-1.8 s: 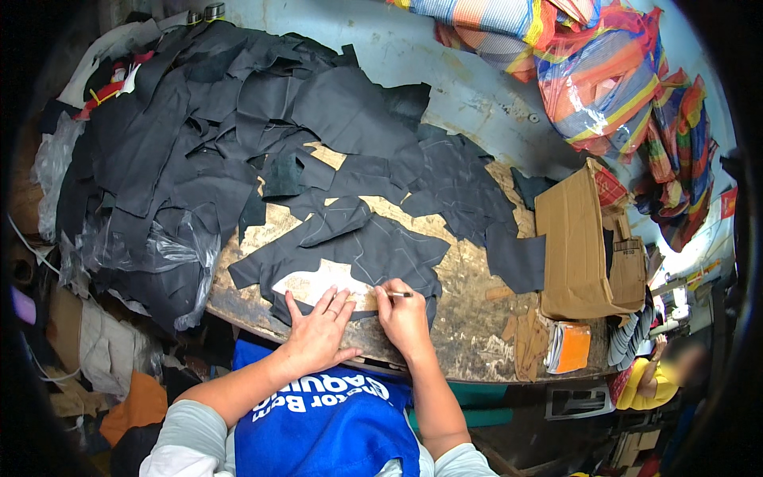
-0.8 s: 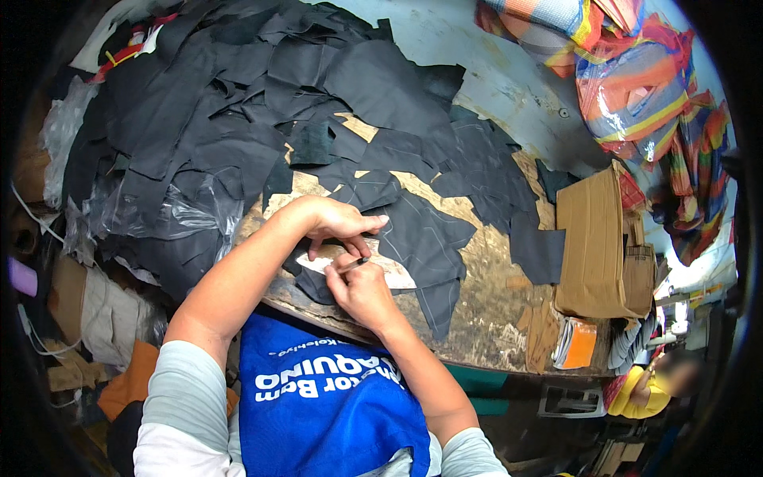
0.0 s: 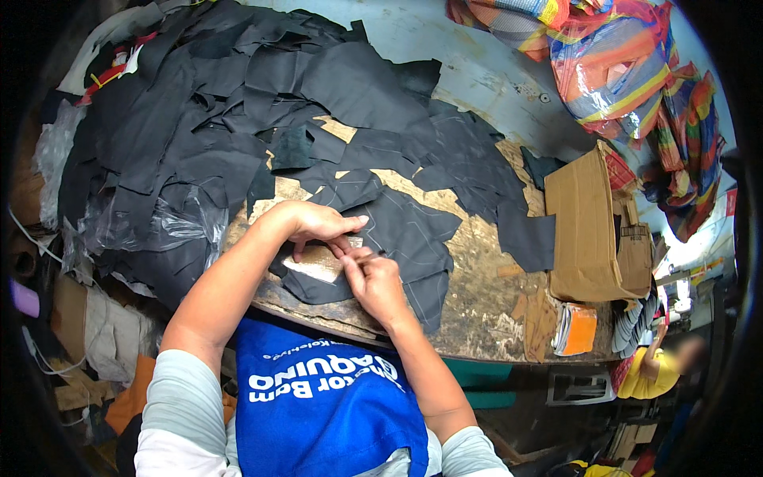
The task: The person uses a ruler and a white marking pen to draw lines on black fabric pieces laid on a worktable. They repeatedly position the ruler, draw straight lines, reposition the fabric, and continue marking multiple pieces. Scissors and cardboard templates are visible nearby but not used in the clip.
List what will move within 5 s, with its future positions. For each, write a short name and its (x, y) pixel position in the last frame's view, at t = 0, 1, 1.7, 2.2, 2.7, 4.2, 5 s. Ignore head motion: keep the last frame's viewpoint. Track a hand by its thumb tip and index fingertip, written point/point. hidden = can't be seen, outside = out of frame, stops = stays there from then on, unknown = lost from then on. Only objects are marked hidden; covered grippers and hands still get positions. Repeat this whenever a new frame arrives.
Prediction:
marking pen: (365, 259) (414, 289) (410, 284) (423, 285) (427, 277) (434, 276) (402, 321)
wing-shaped cardboard template: (322, 259) (314, 298) (312, 297) (311, 299) (311, 299) (326, 287) (397, 268)
broad black marked fabric piece: (393, 235) (393, 235) (393, 235) (393, 235) (393, 235) (394, 242) (385, 254)
left hand: (368, 221)/(352, 231) (330, 333)/(332, 306) (346, 313)/(344, 290) (364, 293)/(367, 259) (363, 292)/(375, 267) (327, 272)/(331, 254) (388, 271)/(382, 204)
right hand: (344, 260)/(347, 264) (384, 277)/(385, 280) (380, 273)/(383, 276) (390, 271)/(392, 276) (392, 273)/(390, 282) (423, 267)/(436, 255) (395, 314)/(400, 304)

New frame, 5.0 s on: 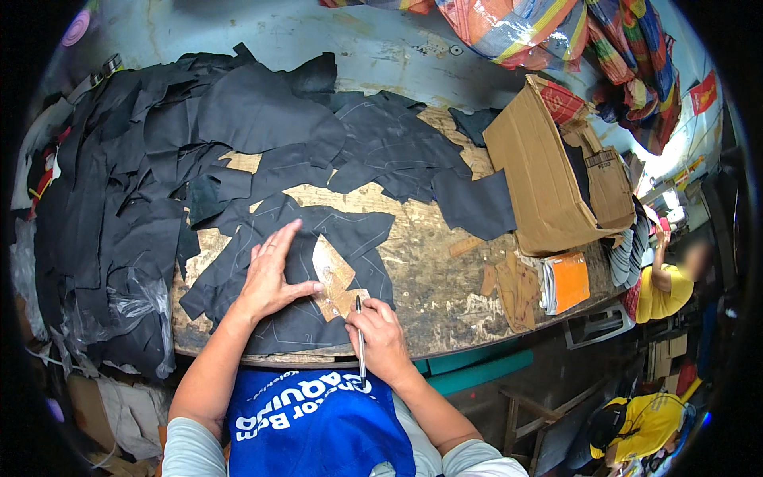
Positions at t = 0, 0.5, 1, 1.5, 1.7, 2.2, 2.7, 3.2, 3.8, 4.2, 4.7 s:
marking pen: (360, 335) (368, 322) (372, 322) (395, 283) (385, 272) (370, 271) (416, 311) (396, 324) (406, 321) (385, 324) (361, 323)
wing-shaped cardboard template: (337, 284) (329, 279) (328, 280) (332, 278) (331, 277) (296, 285) (263, 292) (212, 276) (201, 287) (292, 331) (289, 319)
left hand: (324, 291)/(300, 225) (322, 301)/(312, 254) (327, 308)/(313, 253) stops
right hand: (351, 329)/(352, 319) (352, 314)/(359, 300) (354, 313)/(363, 299) (364, 273)/(363, 268) (352, 265)/(355, 266) (350, 271)/(355, 279) (391, 297)/(386, 298) (383, 294)/(382, 283) (380, 303)/(376, 299) (352, 316)/(349, 311) (331, 319)/(334, 317)

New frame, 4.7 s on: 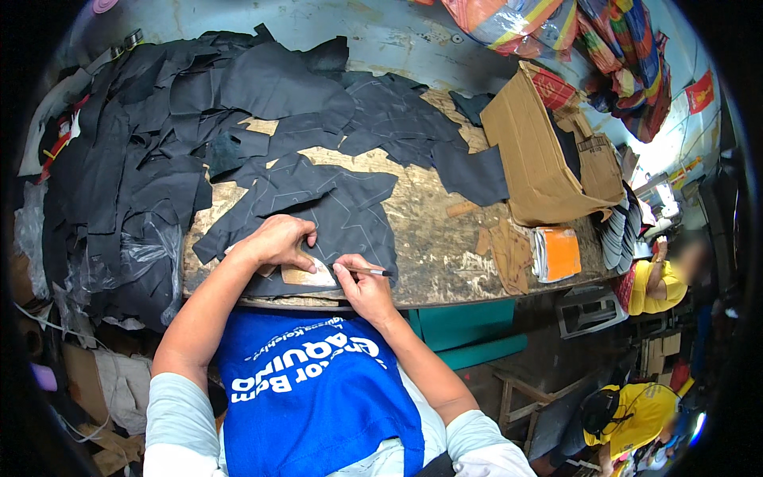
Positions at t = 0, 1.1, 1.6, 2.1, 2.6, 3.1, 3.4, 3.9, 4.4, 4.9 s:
marking pen: (364, 271) (424, 312) (382, 281) (374, 250) (369, 281) (486, 286) (559, 300) (566, 306) (566, 303) (454, 248)
wing-shaped cardboard template: (296, 270) (222, 280) (267, 289) (232, 269) (289, 261) (434, 230) (531, 244) (542, 249) (543, 249) (502, 250)
broad black marked fabric piece: (327, 221) (327, 221) (327, 221) (319, 216) (365, 192) (365, 192) (365, 192) (365, 192) (365, 192) (371, 208)
left hand: (310, 272)/(306, 243) (233, 264)/(225, 261) (280, 283)/(270, 256) (229, 255)/(221, 244) (284, 264)/(274, 244) (276, 245)/(263, 222) (276, 247)/(262, 219) (279, 251)/(260, 216) (282, 233)/(263, 196) (346, 185)/(343, 170)
right hand: (336, 266)/(339, 266) (407, 290)/(402, 282) (355, 270)/(367, 250) (352, 224)/(363, 216) (325, 262)/(332, 234) (462, 254)/(468, 244) (547, 272)/(555, 269) (557, 279)/(563, 278) (556, 280)/(561, 278) (450, 227)/(464, 217)

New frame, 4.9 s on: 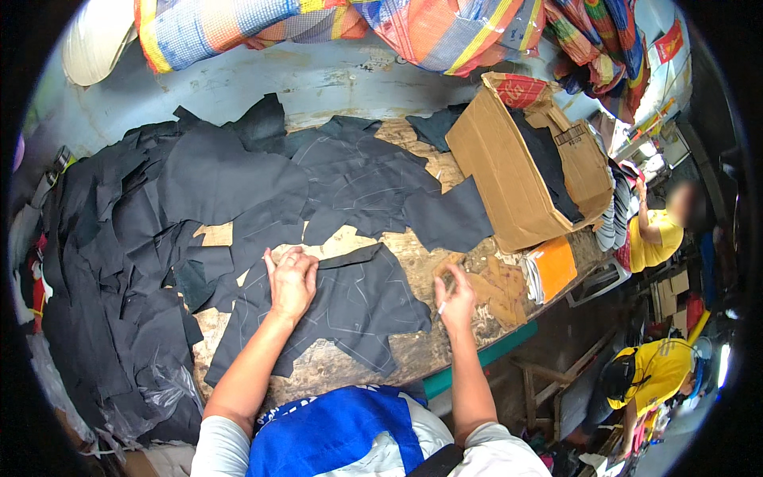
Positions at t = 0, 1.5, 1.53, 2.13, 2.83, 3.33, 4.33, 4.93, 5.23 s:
marking pen: (446, 301) (436, 263) (435, 263) (346, 282) hidden hidden (363, 316) (373, 284) (348, 289)
narrow cardboard ruler strip: (448, 265) (433, 250) (431, 249) (335, 276) (351, 290) (362, 299) (289, 334) stops
broad black marked fabric piece: (354, 292) (323, 206) stops
jagged black marked fabric piece: (270, 321) (270, 321) (270, 321) (269, 324) (338, 261) (385, 188) stops
L-shaped black marked fabric piece: (370, 352) (370, 352) (370, 352) (370, 352) (309, 304) (303, 299) (342, 304) (331, 320) (331, 320)
left hand: (322, 271)/(315, 256) outside/(489, 470) outside/(485, 473) outside (232, 338)/(221, 328) (257, 330)/(246, 320) (353, 380)/(340, 345) (352, 379)/(331, 338) (355, 376)/(332, 336)
right hand: (438, 280)/(450, 265) (443, 253)/(445, 245) (441, 255)/(443, 246) (333, 292)/(335, 258) (358, 224)/(366, 216) (363, 311)/(370, 293) (334, 319)/(336, 297) (343, 270)/(337, 261) (313, 298)/(304, 296)

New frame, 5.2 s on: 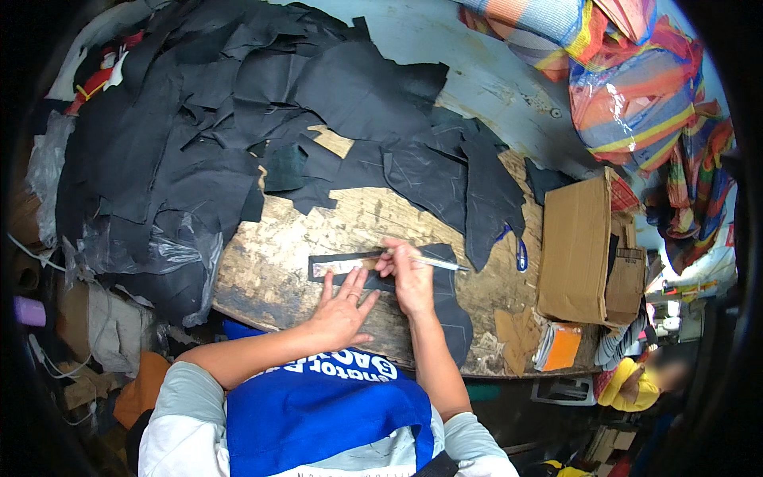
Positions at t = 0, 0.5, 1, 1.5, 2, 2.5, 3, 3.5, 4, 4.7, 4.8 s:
marking pen: (427, 260) (337, 266) (360, 255) (416, 256) (347, 279) (409, 269) (366, 271) (366, 330) (334, 328) (465, 332) (463, 335)
narrow cardboard ruler strip: (346, 267) (351, 264) (332, 271) (372, 263) (348, 266) (341, 274) (337, 292) (333, 311) (300, 307) (478, 301) (474, 303)
L-shaped black marked fabric piece: (434, 272) (434, 272) (434, 272) (434, 272) (434, 272) (434, 272) (434, 272) (439, 277) (404, 251) (405, 265) (405, 265)
left hand: (371, 339)/(373, 292) (367, 340)/(368, 301) (364, 341)/(370, 295) (371, 307)/(367, 261) (383, 234)/(365, 260) (370, 324)/(368, 287) (354, 348)/(352, 316) (356, 268)/(343, 251) (316, 249)/(302, 241) (451, 205)/(446, 180) (464, 205)/(460, 174)
right hand: (393, 249)/(383, 243) (317, 277)/(322, 274) (341, 259)/(345, 257) (391, 250)/(392, 254) (322, 281)/(325, 279) (381, 262)/(383, 262) (341, 267)/(343, 267) (356, 327)/(354, 317) (329, 332)/(324, 316) (464, 315)/(469, 311) (462, 318)/(469, 314)

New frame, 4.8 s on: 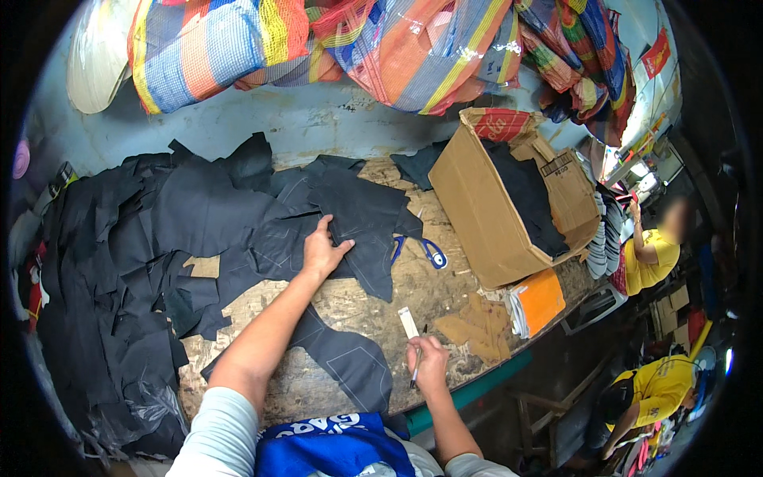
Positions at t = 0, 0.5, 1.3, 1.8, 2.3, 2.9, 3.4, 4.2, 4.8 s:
marking pen: (417, 360) (409, 356) (410, 353) (383, 347) (352, 339) (345, 340) (360, 310) (334, 333) (307, 342)
narrow cardboard ruler strip: (410, 327) (411, 325) (411, 324) (425, 314) (316, 322) (312, 342) (317, 342) (316, 341) (323, 335)
broad black marked fabric piece: (284, 243) (284, 243) (314, 221) (326, 341) (331, 376) stops
jagged black marked fabric piece: (366, 224) (273, 349) (254, 356) stops
left hand: (348, 245)/(329, 218) (253, 356)/(281, 337) (298, 185)/(301, 184) (299, 291)/(308, 293) (333, 365)/(321, 346) (351, 387)/(340, 355) (364, 387)/(344, 350) (374, 384)/(344, 344) (369, 379)/(351, 345)
right hand: (408, 346)/(411, 339) (404, 344)/(409, 334) (402, 341)/(407, 333) (420, 331)/(422, 326) (332, 326)/(327, 327) (325, 338)/(317, 324) (336, 318)/(345, 298) (304, 345)/(304, 340) (289, 354)/(294, 351)

